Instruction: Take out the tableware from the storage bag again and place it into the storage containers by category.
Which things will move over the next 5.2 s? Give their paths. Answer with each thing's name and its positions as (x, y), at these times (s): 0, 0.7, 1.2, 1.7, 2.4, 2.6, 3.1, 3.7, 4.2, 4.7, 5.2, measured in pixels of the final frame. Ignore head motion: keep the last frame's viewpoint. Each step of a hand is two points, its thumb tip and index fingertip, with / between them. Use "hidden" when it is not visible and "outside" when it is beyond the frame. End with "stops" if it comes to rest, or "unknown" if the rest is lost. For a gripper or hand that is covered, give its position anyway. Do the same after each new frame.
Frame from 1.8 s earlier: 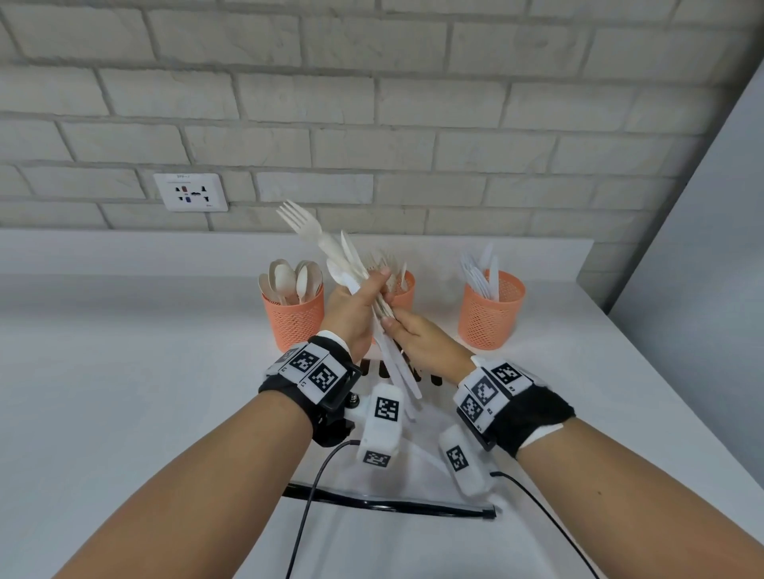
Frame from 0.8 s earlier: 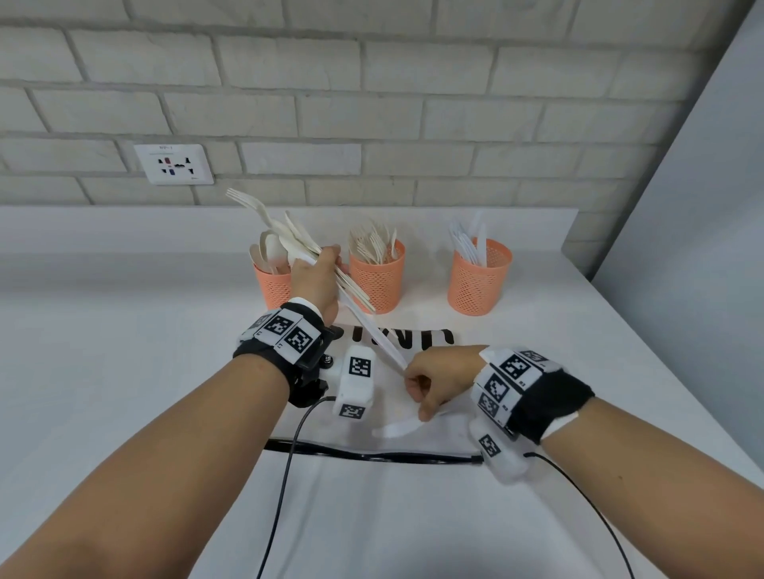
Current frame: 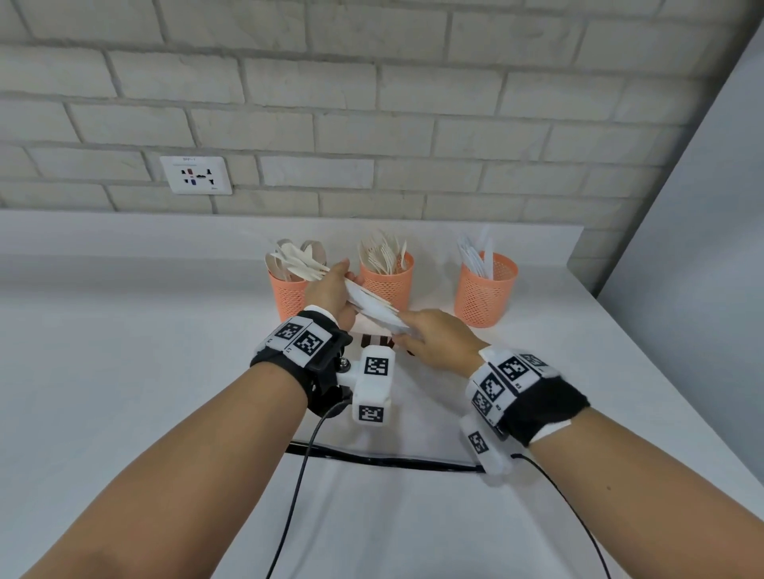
bunch of white plastic cutlery: (340, 289) (348, 282) (395, 284) (398, 277) (393, 284) (376, 288) (373, 292) (360, 282) (365, 270) (340, 270) (322, 264)
few white plastic knives: hidden (418, 332) (511, 192) (490, 257) hidden hidden hidden hidden hidden hidden hidden
few white plastic forks: hidden hidden hidden hidden (409, 192) (431, 188) (398, 250) (399, 252) (395, 269) (430, 238) (406, 228)
left hand: (349, 267)/(347, 272) (351, 267)/(356, 272) (420, 272)/(419, 279) (424, 269)/(424, 272) (417, 281)/(416, 292) (394, 271)/(399, 273) (383, 277)/(399, 276) (376, 262)/(383, 262) (369, 252)/(388, 251) (354, 259)/(351, 250) (339, 272)/(338, 247)
right hand: (395, 335)/(394, 331) (430, 358)/(440, 368) (498, 196)/(493, 198) (483, 235)/(488, 231) (399, 184)/(389, 179) (416, 179)/(412, 187) (382, 254)/(380, 264) (380, 240)/(379, 259) (372, 278)/(371, 281) (416, 208)/(410, 215) (395, 211)/(397, 212)

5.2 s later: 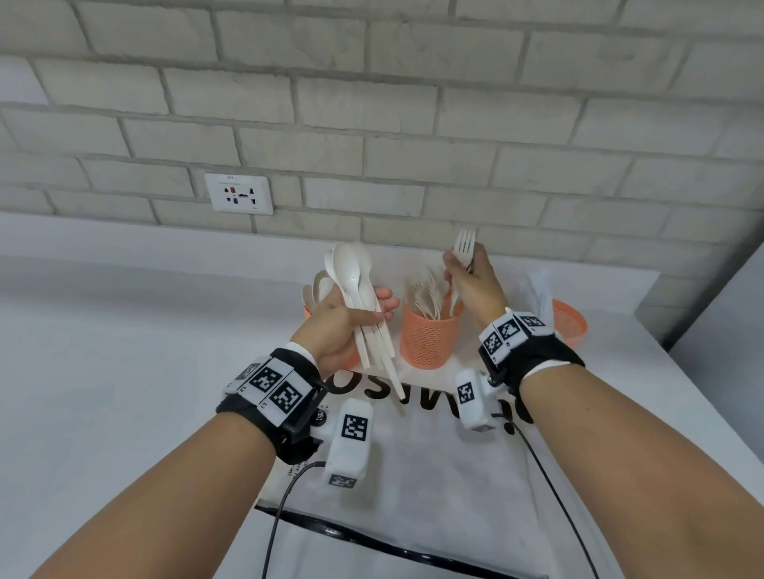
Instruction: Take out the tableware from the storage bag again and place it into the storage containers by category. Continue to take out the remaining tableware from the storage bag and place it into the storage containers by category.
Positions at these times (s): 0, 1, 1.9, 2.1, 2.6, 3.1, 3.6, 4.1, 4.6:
translucent zip storage bag: (406, 466) (406, 466) (406, 466) (406, 466) (406, 466) (406, 466) (408, 443) (420, 433) (438, 413)
bunch of white plastic cutlery: (364, 308) (384, 307) (361, 260) (360, 283) (346, 298) (341, 310) (341, 310) hidden hidden
bunch of white plastic spoons, forks and knives: hidden hidden hidden hidden hidden hidden hidden (420, 471) (428, 444)
left hand: (382, 319)/(384, 291) (391, 321)/(382, 298) (370, 337)/(318, 264) (367, 334)/(311, 268) (364, 335)/(312, 272) (364, 334)/(306, 272) (339, 530)/(354, 481) (347, 413)/(366, 424) (355, 413)/(408, 365)
right hand: (448, 250)/(450, 250) (374, 283)/(360, 283) (341, 269)/(368, 240) (334, 274)/(375, 244) (343, 279)/(345, 283) (342, 285)/(337, 273) (397, 509)/(377, 421) (450, 408)/(447, 407) (478, 452)/(445, 399)

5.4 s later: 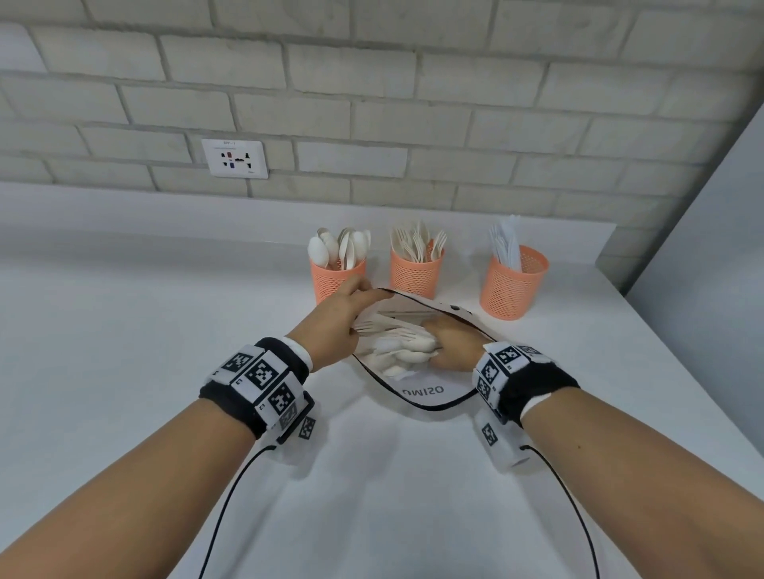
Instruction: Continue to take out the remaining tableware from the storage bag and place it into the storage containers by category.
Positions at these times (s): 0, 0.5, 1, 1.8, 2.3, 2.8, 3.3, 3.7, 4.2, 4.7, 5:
translucent zip storage bag: (424, 352) (417, 344) (415, 368) (436, 377) stops
bunch of white plastic spoons, forks and knives: (401, 344) (407, 344) (399, 335) (451, 271) (424, 271) (424, 258) (420, 265) (426, 274) (423, 278) (417, 269) (422, 276)
few white plastic knives: hidden hidden hidden hidden hidden hidden (477, 228) (474, 217) (479, 232) (500, 219) (486, 233)
left hand: (346, 325)/(390, 290) (342, 303)/(368, 274) (387, 345)/(401, 334) (468, 325)/(463, 301) (447, 253)/(455, 259) (450, 250)/(457, 258) (445, 262)/(454, 261) (456, 294)/(451, 278) (447, 264)/(451, 275) (439, 272)/(445, 275) (443, 286)/(448, 281)
right hand: (423, 352)/(423, 355) (443, 370)/(411, 348) (418, 384)/(401, 355) (433, 297)/(444, 275) (420, 291)/(416, 256) (448, 241)/(448, 233) (482, 218)/(480, 224) (439, 226)/(444, 238) (460, 219)/(453, 225) (499, 203)/(483, 212) (458, 207)/(453, 215)

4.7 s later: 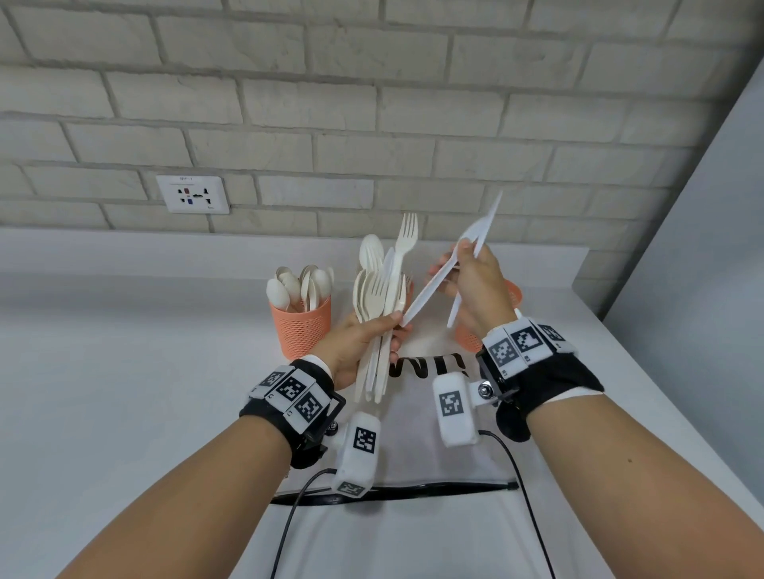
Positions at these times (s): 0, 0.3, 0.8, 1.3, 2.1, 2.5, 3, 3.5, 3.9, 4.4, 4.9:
bunch of white plastic spoons, forks and knives: (380, 313) (386, 320) (379, 321) (386, 322) (395, 308) (396, 314) (382, 307) (387, 308) (395, 310) (402, 307) (404, 311)
few white plastic knives: (466, 257) (451, 273) (436, 271) (452, 270) (516, 240) (488, 276) (481, 280) hidden hidden hidden hidden
white plastic knife: hidden hidden hidden hidden hidden hidden hidden hidden (406, 305) (421, 323) (529, 237)
left hand: (403, 315)/(409, 318) (408, 330)/(413, 325) (403, 332)/(402, 315) (406, 333)/(408, 320) (419, 309)/(423, 304) (419, 306)/(418, 302) (402, 294)/(413, 292) (402, 295)/(418, 298) (412, 297)/(424, 289) (418, 288)/(434, 292) (426, 300)/(430, 287)
right hand: (463, 239)/(447, 250) (419, 247)/(415, 254) (409, 283)/(392, 257) (435, 258)/(428, 271) (511, 231)/(510, 226) (488, 261)/(493, 262) (386, 331)/(387, 319) (397, 306)/(401, 304) (409, 308)/(409, 303) (412, 307)/(407, 313) (530, 235)/(534, 214)

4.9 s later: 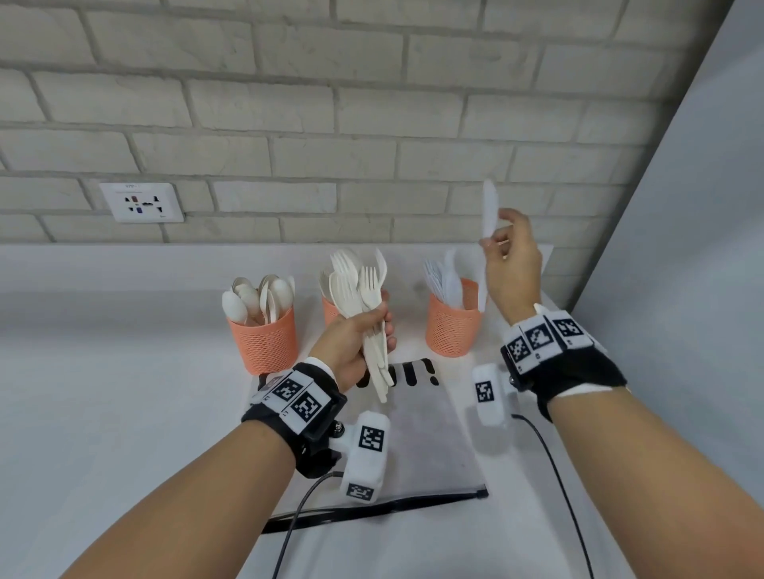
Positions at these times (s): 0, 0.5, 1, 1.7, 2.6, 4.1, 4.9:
bunch of white plastic spoons, forks and knives: (366, 320) (362, 315) (361, 321) (335, 330) (313, 316) (302, 302) (306, 286)
white plastic knife: (487, 241) (452, 282) (452, 282) hidden hidden hidden hidden
few white plastic forks: hidden hidden hidden (366, 291) (369, 297) (366, 275) hidden
left hand: (389, 308)/(393, 294) (381, 308)/(388, 300) (381, 313)/(393, 304) (367, 328)/(378, 308) (326, 284)/(345, 302) (315, 297)/(319, 292) (306, 316)/(301, 266)
right hand: (491, 238)/(494, 216) (469, 259)/(462, 251) (367, 289)/(358, 303) (330, 309)/(344, 301) (355, 275)/(345, 281) (362, 237)/(355, 241) (294, 277)/(289, 265)

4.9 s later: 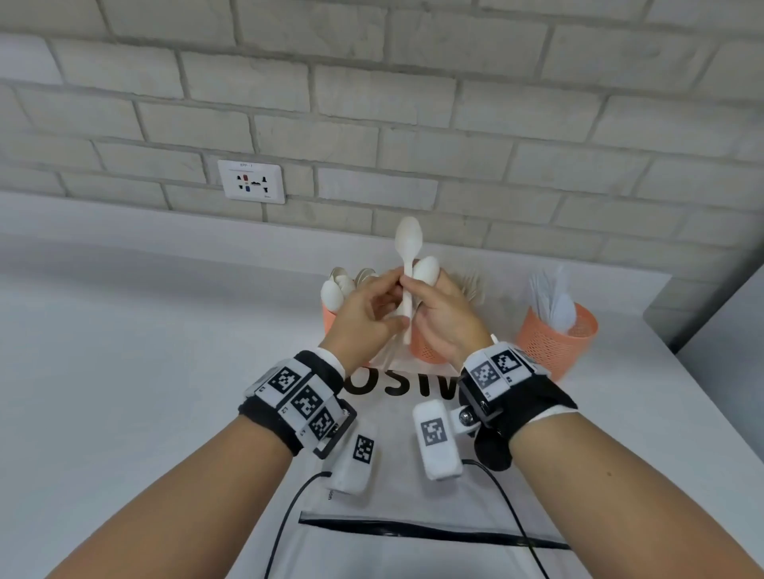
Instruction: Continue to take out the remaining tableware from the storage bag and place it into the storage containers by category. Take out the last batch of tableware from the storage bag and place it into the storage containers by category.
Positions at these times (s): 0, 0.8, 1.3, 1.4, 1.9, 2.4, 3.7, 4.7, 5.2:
translucent zip storage bag: (430, 454) (430, 454) (430, 454) (430, 454) (425, 443) (438, 424) (427, 459) (455, 497) (455, 497)
bunch of white plastic spoons, forks and knives: (411, 286) (375, 271) (353, 293) (354, 296) (354, 296) hidden hidden hidden hidden
bunch of white plastic cutlery, mostly knives: hidden hidden hidden hidden hidden (440, 435) (397, 458) (501, 405) (444, 329)
left hand: (407, 318)/(408, 266) (374, 323)/(330, 257) (370, 323)/(329, 261) (373, 326)/(323, 262) (380, 529)/(384, 481) (370, 402)/(406, 390) (389, 396)/(423, 384) (488, 360)/(486, 375) (473, 291)/(477, 305)
right hand: (401, 276)/(398, 263) (356, 272)/(373, 253) (358, 280)/(351, 258) (360, 284)/(355, 252) (454, 523)/(420, 428) (506, 393)/(493, 386) (409, 474)/(424, 464) (461, 402)/(452, 375) (429, 371)/(433, 369)

